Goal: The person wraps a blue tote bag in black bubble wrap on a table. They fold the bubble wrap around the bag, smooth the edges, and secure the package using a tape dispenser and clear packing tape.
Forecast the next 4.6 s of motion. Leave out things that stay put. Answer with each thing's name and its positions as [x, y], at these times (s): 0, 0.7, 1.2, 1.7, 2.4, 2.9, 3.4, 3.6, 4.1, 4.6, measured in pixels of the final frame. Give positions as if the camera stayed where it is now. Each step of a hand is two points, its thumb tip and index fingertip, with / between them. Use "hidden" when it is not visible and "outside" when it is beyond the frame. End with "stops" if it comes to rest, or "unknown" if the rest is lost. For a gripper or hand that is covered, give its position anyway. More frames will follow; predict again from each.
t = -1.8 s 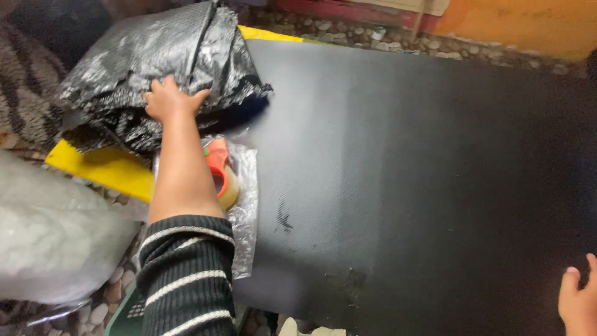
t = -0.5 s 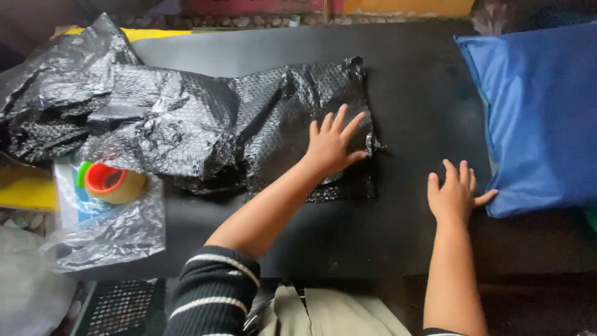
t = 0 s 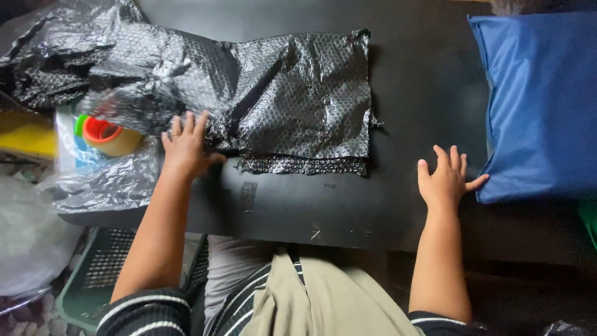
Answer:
black bubble wrap sheet: [238, 98] [304, 111] [300, 104] [299, 105] [311, 113] [281, 112] [276, 110] [270, 113] [263, 106] [272, 98]
left hand: [222, 161]/[205, 113] [317, 156]/[318, 144] [270, 121]/[278, 115] [300, 145]/[301, 116] [254, 127]/[269, 115] unknown
right hand: [423, 161]/[436, 148] [376, 165]/[391, 134] [373, 111]/[380, 95] [381, 115]/[393, 104] [394, 112]/[400, 95] [428, 107]/[438, 98] [479, 108]/[482, 112] [435, 97]/[446, 91] [385, 132]/[393, 100] [386, 175]/[397, 140]

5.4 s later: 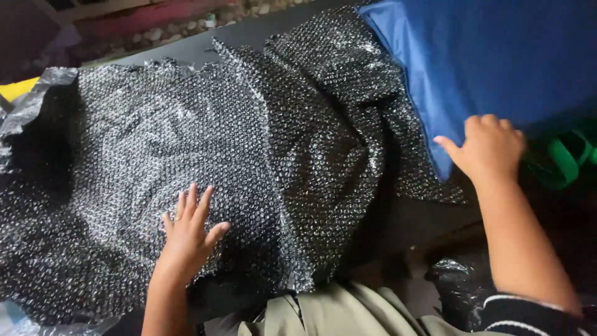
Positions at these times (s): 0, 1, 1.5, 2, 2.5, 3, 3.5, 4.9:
black bubble wrap sheet: [224, 168] [181, 168] [181, 168] [181, 168] [181, 168] [386, 135] hidden [468, 96]
blue tote bag: [494, 70] [454, 104] [446, 99] [320, 95] [220, 142] [216, 138] [254, 146] [272, 159]
left hand: [228, 224]/[210, 186] [302, 130]/[301, 127] [355, 163]/[348, 165] [143, 189]/[146, 192] [62, 194]/[65, 195] [91, 192]/[81, 193] [152, 221]/[128, 210] [158, 244]/[137, 231]
right hand: [445, 137]/[471, 133] [391, 145]/[391, 149] unknown

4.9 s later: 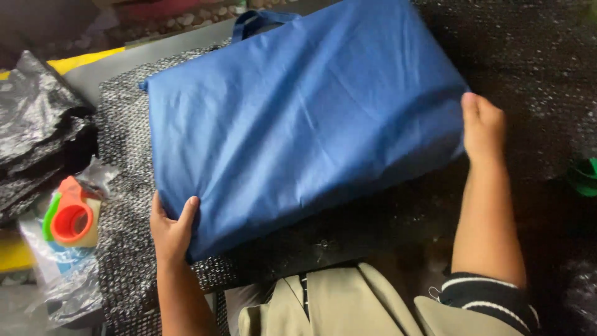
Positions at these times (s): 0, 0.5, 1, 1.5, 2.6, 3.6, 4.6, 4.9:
black bubble wrap sheet: [504, 75] [504, 75] [143, 204] [149, 207] [205, 184] [208, 140] [222, 167] [220, 170]
blue tote bag: [303, 126] [300, 126] [300, 118] [310, 120] [329, 93] [329, 93] [336, 97] [328, 103]
left hand: [195, 197]/[176, 185] [111, 259]/[82, 260] [117, 275]/[111, 277] [96, 282]/[98, 283] [210, 204]/[216, 189] [202, 54]/[183, 43] [233, 151]/[197, 107] [230, 150]/[197, 107]
right hand: [467, 96]/[464, 116] [406, 145]/[423, 115] [274, 195]/[263, 183] [283, 192]/[277, 175] [237, 190]/[235, 175] [241, 190]/[236, 172] [461, 95]/[461, 83] [436, 107]/[436, 86]

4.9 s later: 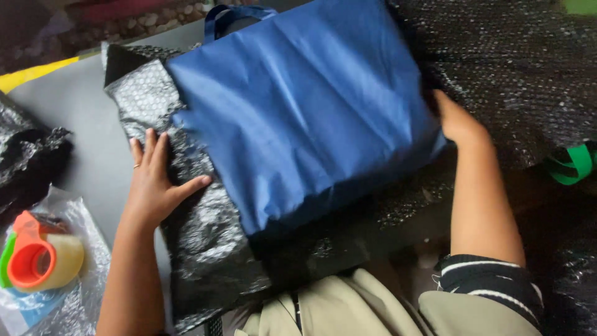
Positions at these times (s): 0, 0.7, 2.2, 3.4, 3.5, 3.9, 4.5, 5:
black bubble wrap sheet: [196, 201] [478, 89] [494, 73] [276, 159] [275, 145] [270, 168] [258, 165] [266, 167]
blue tote bag: [308, 117] [170, 148] stops
left hand: [206, 180]/[164, 133] [198, 186]/[148, 139] [209, 183]/[158, 140] [199, 189]/[145, 145] [199, 189]/[145, 145] [198, 191]/[144, 145] [196, 192]/[142, 145] [193, 195]/[142, 146]
right hand: [418, 115]/[417, 92] [513, 25]/[530, 6] [576, 39]/outside [243, 312]/[206, 284] [261, 279]/[248, 229] [274, 301]/[257, 286] [412, 180]/[428, 173] [421, 221]/[443, 214]

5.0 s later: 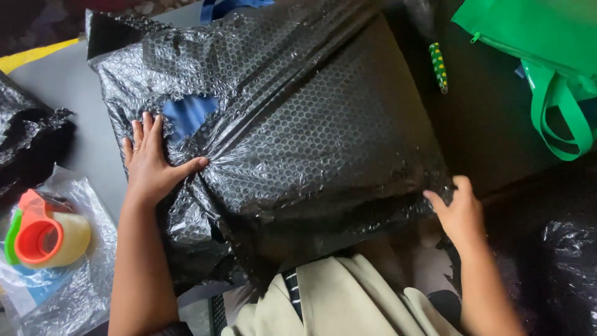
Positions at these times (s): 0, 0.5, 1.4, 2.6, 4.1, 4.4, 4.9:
black bubble wrap sheet: [280, 140] [286, 142] [270, 139] [277, 122] [287, 148] [267, 148] [277, 150]
left hand: [211, 163]/[159, 117] [205, 168]/[169, 117] [178, 148]/[177, 122] [204, 157]/[194, 126] [221, 211]/[186, 153] [232, 220]/[181, 168] [193, 196]/[196, 190]
right hand: [428, 195]/[450, 188] [482, 141]/[472, 131] outside [163, 129]/[151, 116] [193, 86]/[196, 99] [112, 19]/[104, 30] [130, 75]/[156, 102]

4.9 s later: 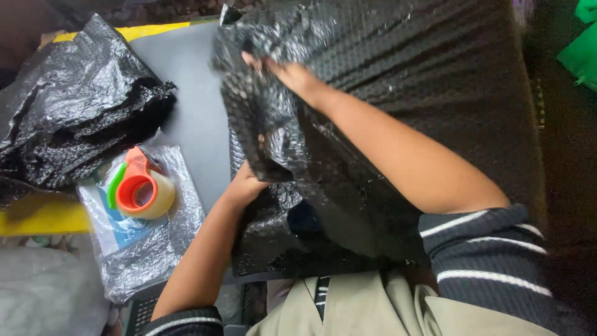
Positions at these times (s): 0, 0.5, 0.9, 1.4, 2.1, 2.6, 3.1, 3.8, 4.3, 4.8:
black bubble wrap sheet: [373, 149] [376, 140] [370, 143] [369, 141] [361, 143] [363, 141] [358, 134] stops
left hand: [285, 178]/[286, 172] [241, 203]/[281, 203] [236, 161]/[240, 138] [240, 153]/[223, 143] [237, 162]/[225, 143] [279, 241]/[268, 181] [238, 177]/[217, 139] [256, 139]/[243, 109] [218, 132]/[218, 106] [170, 203]/[104, 179]
right hand: [265, 60]/[272, 87] [267, 107]/[267, 98] [274, 105]/[266, 96] [240, 114]/[224, 104] [244, 157]/[242, 94] [244, 161]/[240, 102] [244, 162]/[240, 110] [260, 140]/[252, 116] [259, 159]/[254, 129] [259, 158]/[253, 130]

